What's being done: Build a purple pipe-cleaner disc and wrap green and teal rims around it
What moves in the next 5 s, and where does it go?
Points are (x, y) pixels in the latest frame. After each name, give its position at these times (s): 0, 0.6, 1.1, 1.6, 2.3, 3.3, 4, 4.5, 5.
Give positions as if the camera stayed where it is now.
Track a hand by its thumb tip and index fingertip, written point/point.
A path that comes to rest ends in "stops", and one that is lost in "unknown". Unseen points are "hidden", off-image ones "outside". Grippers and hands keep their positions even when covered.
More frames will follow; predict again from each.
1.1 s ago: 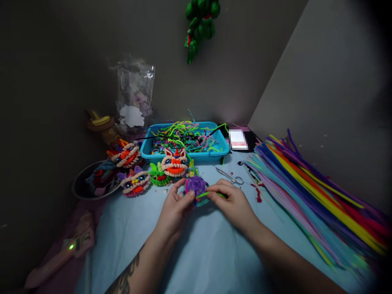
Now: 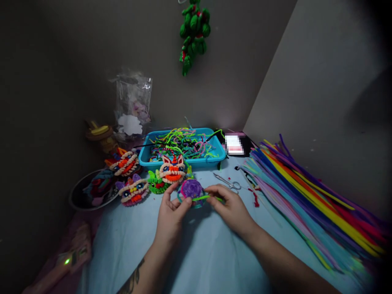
lime green pipe cleaner: (208, 197) (219, 191) (222, 199) (223, 202) (217, 209) (189, 206) (197, 227) (204, 223) (213, 213)
left hand: (193, 196)/(179, 183) (187, 194)/(177, 187) (188, 194)/(180, 188) (191, 197)/(185, 190) (189, 197)/(183, 188) (186, 194)/(178, 186) (192, 199)/(185, 188) (189, 197)/(184, 188) (192, 199)/(187, 189)
right hand: (209, 198)/(205, 194) (232, 181)/(226, 179) (232, 189)/(228, 188) (225, 187)/(224, 188) (206, 206)/(207, 195) (210, 204)/(207, 200) (211, 204)/(211, 208) (211, 206)/(207, 204) (211, 207)/(204, 210)

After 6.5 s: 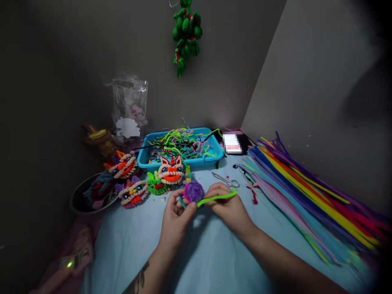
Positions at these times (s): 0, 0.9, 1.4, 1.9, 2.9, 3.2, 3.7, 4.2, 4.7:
lime green pipe cleaner: (217, 198) (222, 210) (213, 191) (214, 200) (216, 195) (218, 194) (209, 180) (196, 173) (212, 178)
right hand: (207, 200)/(205, 202) (205, 200)/(205, 201) (206, 198)/(203, 200) (202, 200)/(203, 203) (203, 220)/(202, 219) (217, 199)/(213, 192) (202, 200)/(202, 202) (204, 199)/(202, 206) (207, 202)/(209, 199)

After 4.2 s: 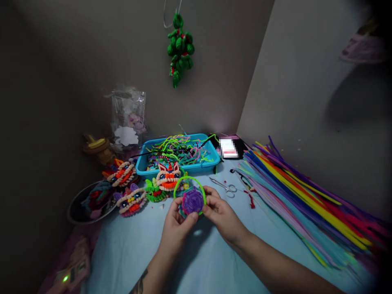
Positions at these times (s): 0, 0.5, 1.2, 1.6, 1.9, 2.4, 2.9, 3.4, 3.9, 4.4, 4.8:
lime green pipe cleaner: (192, 179) (208, 183) (213, 190) (212, 193) (213, 196) (213, 201) (219, 201) (215, 200) (216, 200) (219, 191) (213, 188)
right hand: (201, 205)/(199, 212) (204, 207)/(206, 204) (203, 204)/(203, 205) (201, 209)/(200, 209) (200, 210)/(201, 210) (198, 213)/(197, 211) (199, 208)/(201, 212) (198, 211)/(199, 211) (200, 210)/(202, 211) (204, 201)/(207, 202) (203, 201)/(204, 203)

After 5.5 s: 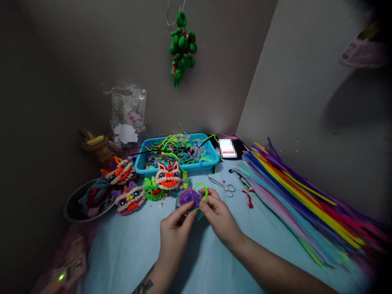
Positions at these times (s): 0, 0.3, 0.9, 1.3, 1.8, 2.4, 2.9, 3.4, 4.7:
purple pipe-cleaner disc with teal rim: (190, 200) (190, 201) (191, 202) (190, 201) (196, 204) (198, 206) (190, 201) (192, 202) (195, 193)
lime green pipe cleaner: (205, 189) (206, 191) (205, 199) (203, 195) (206, 196) (207, 201) (204, 183) (206, 204) (212, 205)
left hand: (195, 213)/(193, 205) (195, 210)/(192, 202) (193, 208)/(189, 200) (190, 207)/(188, 199) (190, 210)/(190, 201) (190, 211)/(190, 203) (190, 205)/(188, 198) (197, 210)/(194, 200) (196, 211)/(191, 211)
right hand: (200, 201)/(196, 207) (200, 202)/(197, 209) (208, 194)/(209, 193) (206, 194)/(208, 184) (206, 193)/(210, 196) (199, 205)/(203, 204) (217, 187)/(221, 185) (205, 201)/(208, 201) (203, 202)/(204, 204)

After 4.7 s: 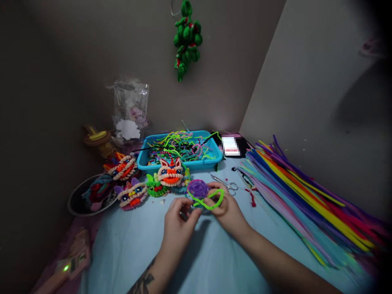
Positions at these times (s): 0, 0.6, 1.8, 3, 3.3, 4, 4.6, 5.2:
purple pipe-cleaner disc with teal rim: (198, 190) (201, 187) (219, 178) (192, 194) (194, 195) (195, 196) (189, 195) (193, 197)
lime green pipe cleaner: (214, 203) (214, 192) (201, 193) (212, 239) (219, 249) (228, 236) (223, 213) (219, 191)
left hand: (198, 208)/(193, 208) (190, 203)/(190, 212) (170, 210)/(172, 220) (192, 201)/(183, 187) (195, 204)/(184, 187) (200, 206)/(193, 191) (196, 204)/(192, 195) (199, 208)/(195, 201)
right hand: (205, 200)/(207, 201) (212, 193)/(212, 195) (229, 177)/(228, 180) (204, 202)/(202, 199) (202, 201)/(203, 202) (202, 201)/(204, 208) (198, 212)/(196, 210) (207, 195)/(208, 198)

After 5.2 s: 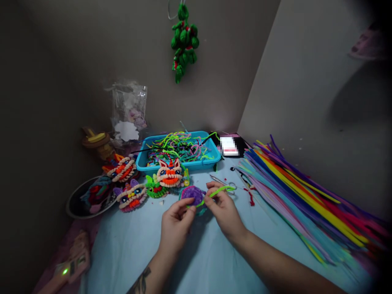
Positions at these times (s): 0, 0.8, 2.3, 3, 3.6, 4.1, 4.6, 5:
purple pipe-cleaner disc with teal rim: (192, 197) (196, 199) (191, 206) (190, 203) (195, 204) stops
lime green pipe cleaner: (217, 190) (211, 196) (198, 187) (191, 186) (189, 187) (194, 183) (198, 177) (198, 173)
left hand: (198, 208)/(194, 201) (193, 210)/(196, 193) (197, 210)/(191, 200) (191, 208)/(186, 204) (194, 210)/(193, 204) (197, 214)/(201, 211) (192, 211)/(198, 201) (193, 207)/(195, 206)
right hand: (206, 195)/(207, 197) (203, 209)/(196, 206) (204, 205)/(201, 202) (206, 202)/(203, 198) (204, 197)/(204, 205) (202, 200)/(202, 206) (205, 196)/(206, 203) (205, 195)/(204, 202)

